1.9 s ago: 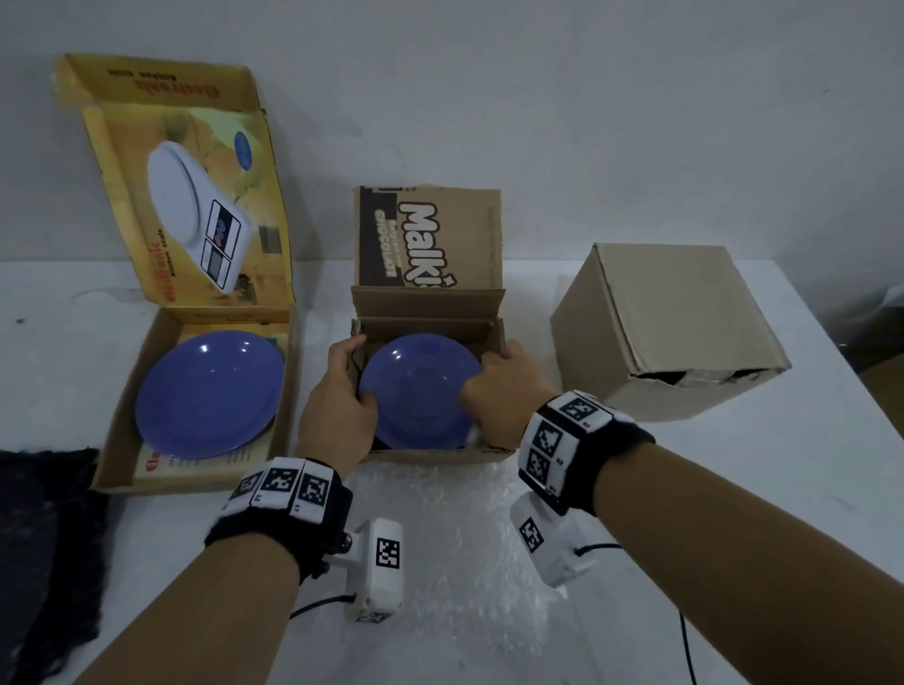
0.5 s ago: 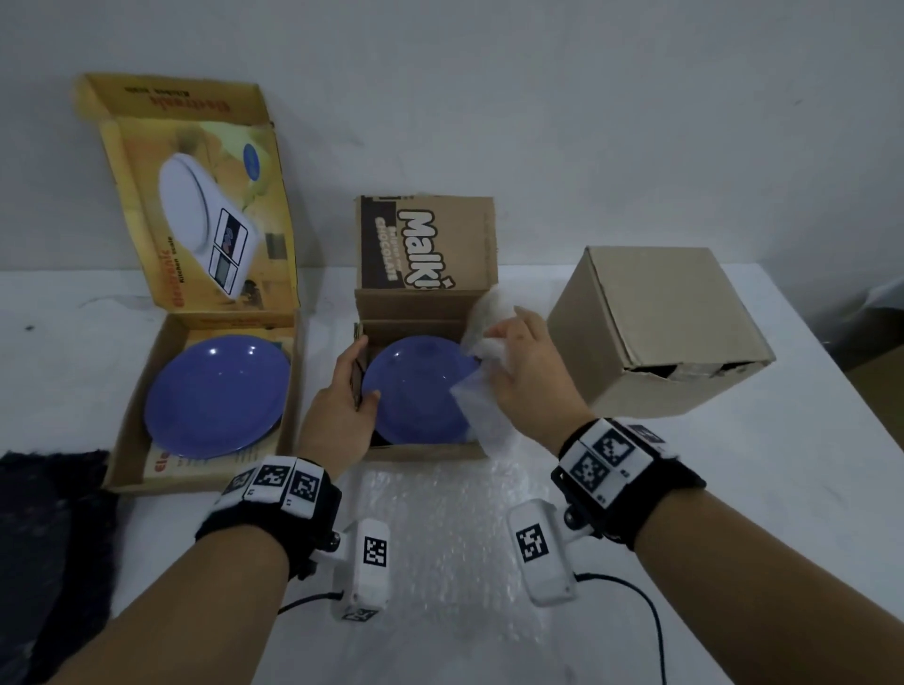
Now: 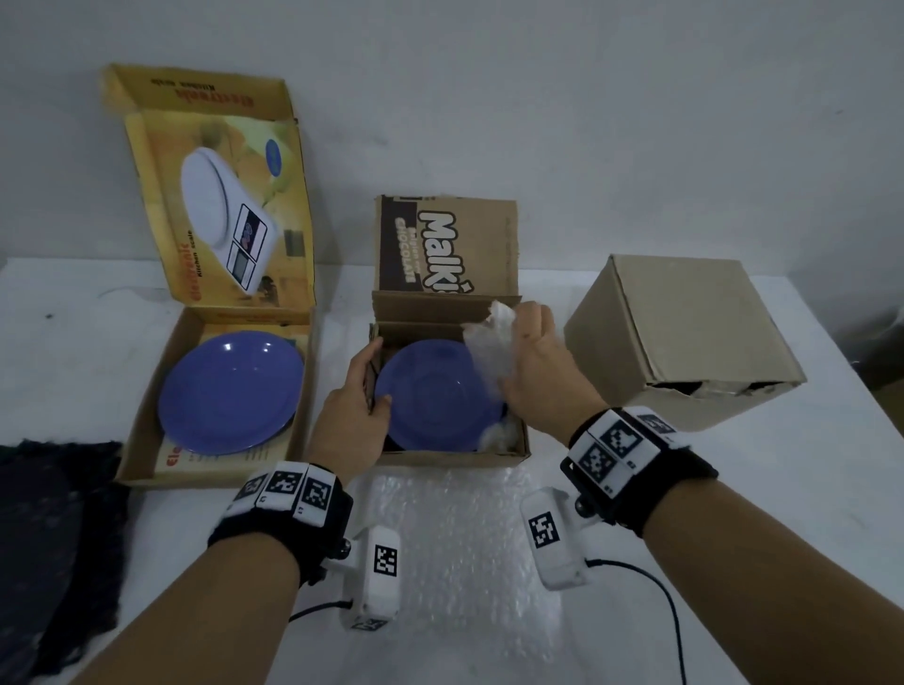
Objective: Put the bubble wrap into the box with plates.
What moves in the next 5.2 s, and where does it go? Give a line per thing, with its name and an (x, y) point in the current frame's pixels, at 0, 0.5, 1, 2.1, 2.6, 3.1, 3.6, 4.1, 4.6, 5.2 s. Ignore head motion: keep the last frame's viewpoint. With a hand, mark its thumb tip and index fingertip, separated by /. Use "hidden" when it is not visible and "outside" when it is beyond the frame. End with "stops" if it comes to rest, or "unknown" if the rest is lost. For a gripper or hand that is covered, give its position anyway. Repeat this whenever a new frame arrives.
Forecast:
small bubble wrap piece: (492, 343) (478, 301) (463, 331) (484, 349) stops
small bubble wrap piece: hidden hidden hidden (446, 527) (451, 553) (418, 446) (482, 442) (493, 391) (470, 366) (382, 431)
left hand: (385, 395)/(377, 339) (386, 382)/(379, 344) (383, 384)/(387, 334) (386, 370)/(365, 317) (381, 384)/(371, 344) (369, 425)/(373, 352) (381, 382)/(371, 342) (378, 382)/(370, 341) (371, 375)/(371, 344) (365, 371)/(371, 344)
right hand: (497, 371)/(508, 325) (485, 325)/(490, 307) (482, 359)/(476, 347) (463, 412)/(444, 408) (463, 537)/(456, 532) (470, 397)/(513, 396) (496, 386)/(503, 385) (474, 375)/(511, 335) (451, 371)/(463, 340) (388, 431)/(399, 449)

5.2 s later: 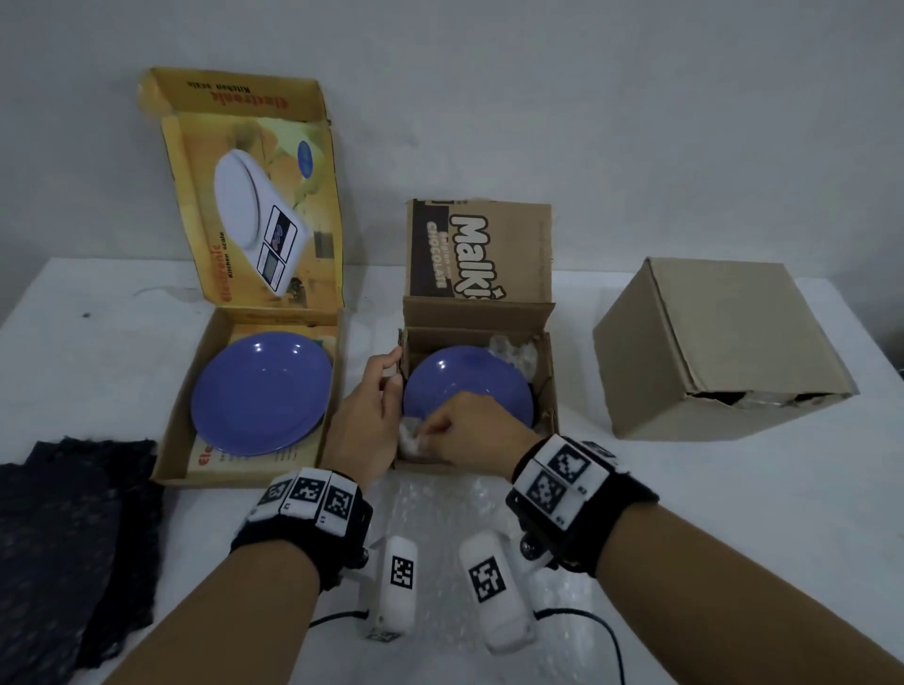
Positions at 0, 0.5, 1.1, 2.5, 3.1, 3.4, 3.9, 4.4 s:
small bubble wrap piece: (412, 436) (420, 440) (423, 442) (416, 443) (437, 446) (437, 446) (428, 443) (423, 446)
right hand: (419, 436)/(429, 455) (427, 433)/(434, 447) (440, 441)/(432, 442) (437, 444)/(428, 444) (531, 430)/(544, 439) (489, 437)/(476, 431) (442, 453)/(454, 444) (438, 449)/(449, 443)

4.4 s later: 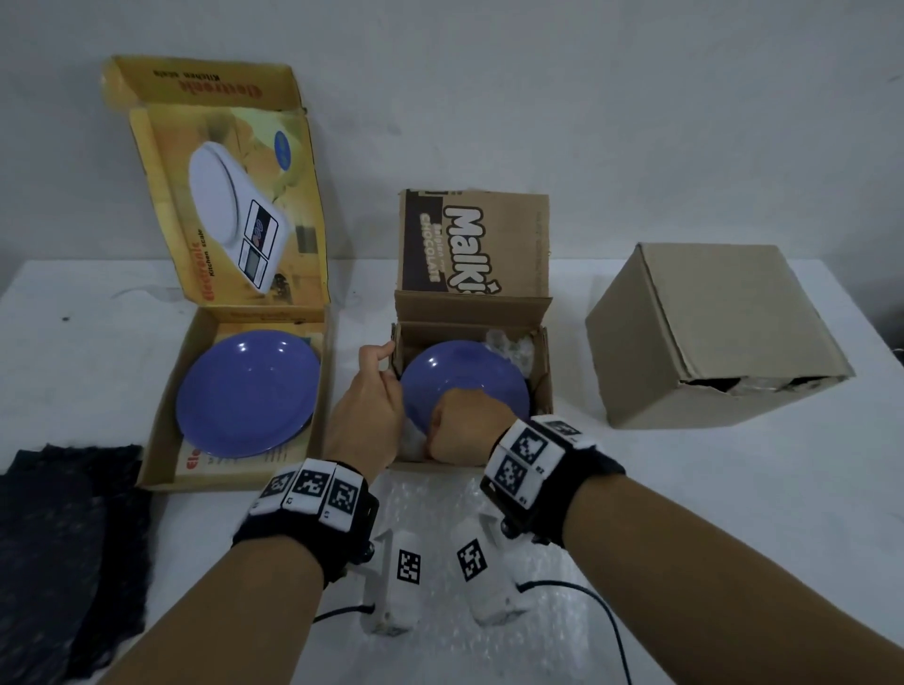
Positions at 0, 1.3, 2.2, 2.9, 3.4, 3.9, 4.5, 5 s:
bubble wrap piece: (452, 537) (485, 428) (481, 414) (482, 292) (411, 326) (420, 345) (423, 351) (418, 353)
right hand: (428, 445)/(440, 437) (546, 365)/(525, 358) (491, 399)/(509, 397) (494, 338)/(499, 294) (460, 381)/(429, 352) (438, 383)/(416, 337) (447, 377)/(429, 341) (442, 354)/(420, 330)

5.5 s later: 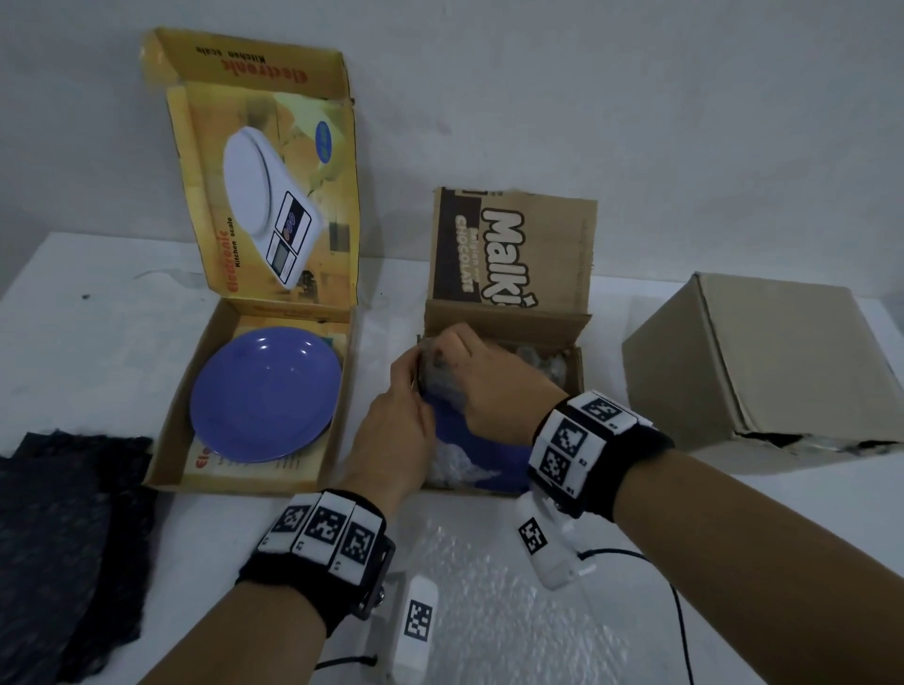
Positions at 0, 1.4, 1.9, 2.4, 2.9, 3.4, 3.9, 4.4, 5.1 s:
bubble wrap piece: (439, 376) (460, 375) (458, 380) (492, 392) (509, 424) (509, 424) (509, 424) hidden hidden
large bubble wrap sheet: (517, 614) (517, 614) (517, 614) (517, 614) (517, 614) (489, 645) (568, 394) (517, 400) (495, 418)
left hand: (424, 393)/(419, 341) (430, 395)/(425, 345) (431, 393)/(422, 344) (425, 392)/(420, 343) (425, 390)/(421, 346) (424, 390)/(421, 346) (426, 385)/(426, 348) (419, 384)/(423, 348) (460, 426)/(427, 350)
right hand: (465, 398)/(438, 361) (468, 399)/(436, 349) (469, 400)/(436, 348) (501, 396)/(488, 372) (501, 457)/(482, 455) (488, 628)/(504, 570) (621, 390)/(589, 352) (509, 388)/(527, 316) (485, 462)/(482, 344)

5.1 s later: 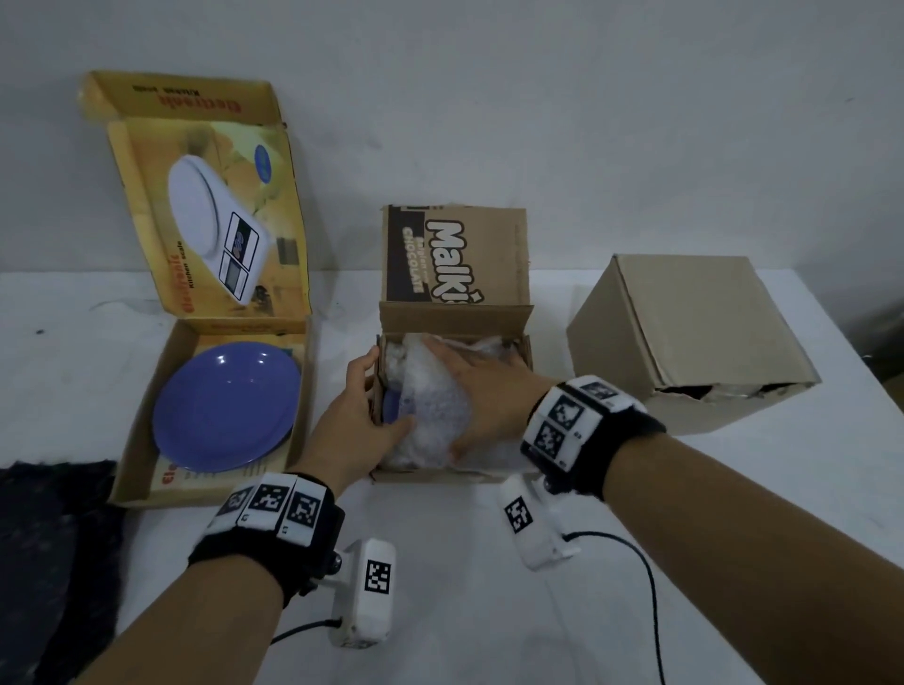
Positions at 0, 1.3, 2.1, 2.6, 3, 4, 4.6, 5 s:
large bubble wrap sheet: (449, 405) (444, 396) (433, 382) (441, 402) (442, 401) (446, 408) stops
left hand: (416, 416)/(380, 349) (383, 359)/(383, 336) (376, 358)/(376, 352) (407, 414)/(382, 358) (392, 393)/(379, 358) (391, 380)/(403, 373) (384, 385)/(403, 374) (382, 385)/(400, 372)
right hand: (442, 446)/(430, 338) (478, 358)/(472, 323) (507, 377)/(505, 361) (398, 421)/(438, 348) (411, 430)/(449, 346) (491, 426)/(488, 416) (441, 452)/(439, 354) (490, 419)/(466, 362)

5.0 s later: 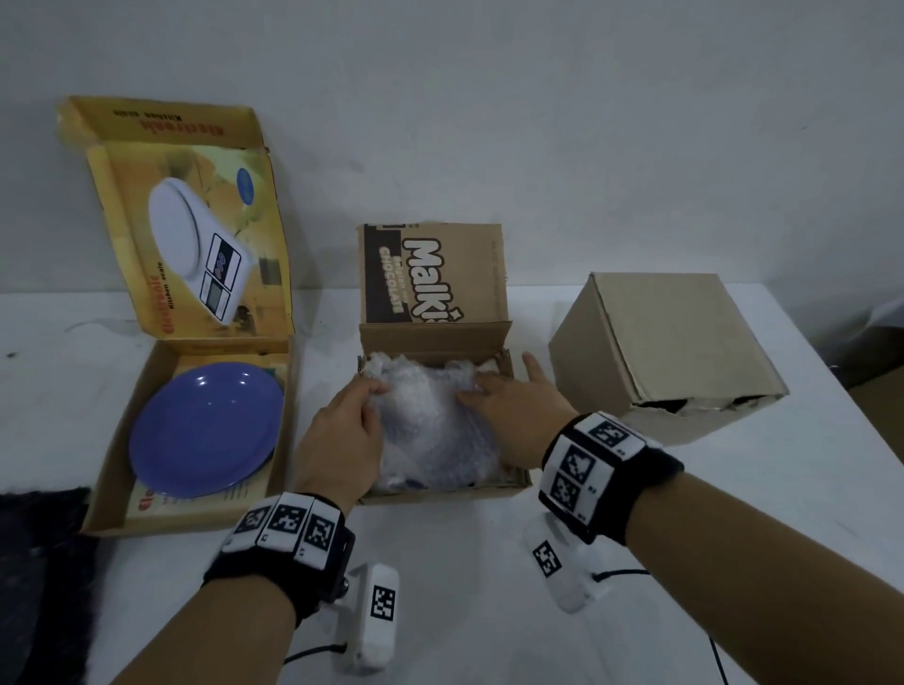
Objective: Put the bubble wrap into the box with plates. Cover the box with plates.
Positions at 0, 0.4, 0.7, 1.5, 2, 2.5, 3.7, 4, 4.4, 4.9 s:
brown Malkist cardboard box: (436, 401) (436, 401) (436, 401) (436, 401) (436, 402) (438, 425) stops
left hand: (366, 403)/(384, 390) (368, 384)/(392, 390) (358, 391)/(390, 385) (375, 390)/(386, 363) (380, 390)/(384, 358) (325, 370)/(367, 366) (410, 418)/(379, 358) stops
right hand: (474, 435)/(450, 378) (465, 452)/(457, 393) (377, 461)/(429, 365) (391, 439)/(438, 369) (496, 313)/(504, 285) (545, 325)/(505, 359) (454, 482)/(490, 489) (468, 493)/(477, 493) (473, 473)/(478, 475) (463, 534)/(496, 501)

